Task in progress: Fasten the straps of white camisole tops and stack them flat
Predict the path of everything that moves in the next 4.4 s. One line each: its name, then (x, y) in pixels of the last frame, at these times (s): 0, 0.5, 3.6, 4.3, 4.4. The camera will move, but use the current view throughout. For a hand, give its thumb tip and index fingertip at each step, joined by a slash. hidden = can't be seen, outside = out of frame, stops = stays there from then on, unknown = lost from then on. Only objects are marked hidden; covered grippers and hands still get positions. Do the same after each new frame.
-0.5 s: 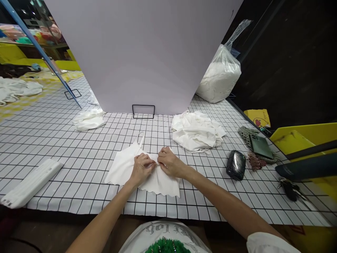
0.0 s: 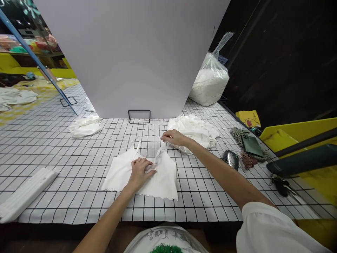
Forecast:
white camisole top: (142, 176) (148, 185) stops
white camisole top: hidden hidden (192, 128) (178, 133) (177, 122)
left hand: (154, 169)/(153, 166) (151, 168)/(150, 155) (170, 141)/(175, 129) (151, 104)/(154, 101) (145, 108)/(143, 103)
right hand: (161, 138)/(166, 144) (159, 142)/(155, 139) (209, 102)/(206, 106) (205, 101)/(201, 102) (199, 89)/(193, 92)

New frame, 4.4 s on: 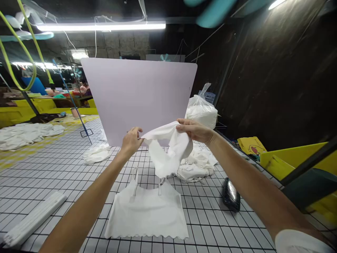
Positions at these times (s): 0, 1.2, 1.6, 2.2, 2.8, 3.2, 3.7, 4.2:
white camisole top: (170, 149) (155, 163) (151, 151) (146, 131) (147, 177) (147, 199) (148, 211) (152, 218)
left hand: (146, 139)/(144, 135) (142, 163)/(141, 161) (117, 153)/(116, 155) (117, 123)/(111, 119) (117, 183)/(118, 184) (108, 213)/(115, 215) (129, 234)/(133, 208) (128, 159)/(130, 160)
right hand: (176, 128)/(176, 128) (163, 142)/(163, 142) (179, 124)/(182, 127) (175, 124)/(179, 124) (175, 182)/(174, 185) (183, 206)/(177, 208) outside/(169, 211) (144, 168)/(142, 168)

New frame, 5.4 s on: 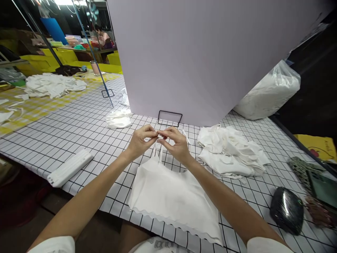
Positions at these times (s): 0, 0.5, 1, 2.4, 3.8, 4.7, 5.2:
left hand: (159, 136)/(161, 139) (158, 144)/(160, 143) (160, 147)/(159, 147) (167, 167)/(165, 168) (166, 181)/(164, 180) (164, 179)/(161, 178) (160, 177)/(159, 170)
right hand: (158, 139)/(156, 132) (168, 121)/(168, 122) (157, 148)/(158, 150) (165, 157)/(169, 160) (170, 174)/(171, 178) (159, 167)/(164, 168) (153, 140)/(152, 143)

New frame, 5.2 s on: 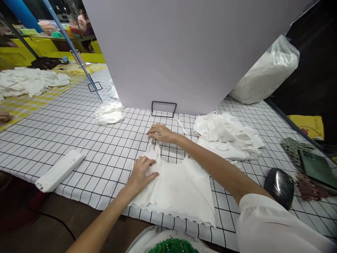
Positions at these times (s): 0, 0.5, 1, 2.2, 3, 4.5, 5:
left hand: (157, 170)/(156, 164) (148, 182)/(148, 163) (178, 141)/(180, 134) (191, 153)/(185, 157) (188, 179)/(186, 174) (189, 180)/(186, 181) (190, 180)/(189, 182)
right hand: (147, 134)/(146, 137) (202, 183)/(196, 167) (185, 129)/(182, 131) (187, 152)/(183, 153) (192, 167)/(192, 169) (190, 176)/(191, 179) (193, 175)/(194, 180)

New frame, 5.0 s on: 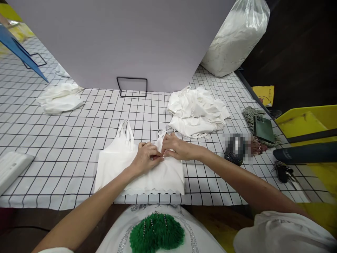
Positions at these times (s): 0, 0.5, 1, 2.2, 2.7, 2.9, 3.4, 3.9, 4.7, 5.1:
white camisole top: hidden hidden hidden hidden hidden hidden (201, 105) (198, 101) (165, 98) (145, 98)
left hand: (163, 158)/(162, 160) (163, 160)/(160, 159) (163, 160)/(160, 160) (162, 160)/(160, 159) (160, 160)/(160, 146) (144, 169)/(147, 150) (136, 159)/(132, 138) (147, 141)/(148, 129) (144, 56)/(144, 72) (123, 62)/(115, 62)
right hand: (165, 154)/(165, 158) (165, 151)/(165, 156) (164, 153)/(165, 158) (157, 118)/(162, 124) (162, 127)/(155, 123) (155, 181)/(152, 155) (200, 103)/(199, 104) (207, 80)/(210, 91) outside/(188, 13) (166, 24)/(156, 22)

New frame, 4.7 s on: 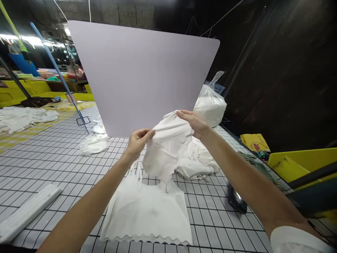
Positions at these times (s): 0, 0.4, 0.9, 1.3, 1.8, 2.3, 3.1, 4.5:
white camisole top: (166, 146) (156, 146) (157, 152) (157, 152) (162, 151) (165, 156) (161, 143) (159, 149)
left hand: (157, 130)/(156, 133) (147, 131)/(142, 129) (154, 134)/(153, 139) (143, 146)/(143, 140) (129, 145)/(134, 144) (129, 148)/(127, 152) (136, 136)/(134, 134) (159, 130)/(164, 137)
right hand: (174, 111)/(173, 116) (165, 121)/(161, 118) (168, 136)/(166, 133) (178, 133)/(171, 134) (200, 130)/(185, 131) (202, 139)/(200, 138) (190, 131)/(184, 125) (170, 121)/(174, 127)

